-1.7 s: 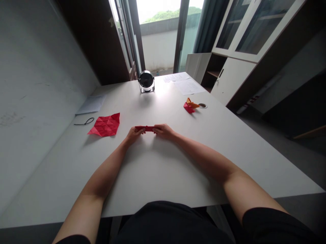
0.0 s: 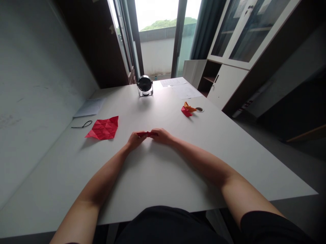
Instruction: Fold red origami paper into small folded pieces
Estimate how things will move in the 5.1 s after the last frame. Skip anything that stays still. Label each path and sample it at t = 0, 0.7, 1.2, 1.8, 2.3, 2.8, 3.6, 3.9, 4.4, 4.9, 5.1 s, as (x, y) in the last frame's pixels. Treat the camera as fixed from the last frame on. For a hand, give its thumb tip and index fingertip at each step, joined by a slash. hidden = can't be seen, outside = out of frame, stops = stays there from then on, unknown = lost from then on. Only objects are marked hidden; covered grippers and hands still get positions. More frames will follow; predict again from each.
left hand: (147, 136)/(147, 138) (146, 135)/(144, 139) (146, 135)/(145, 138) (146, 134)/(144, 138) (145, 131)/(143, 139) (140, 128)/(144, 138) (146, 134)/(143, 139) stops

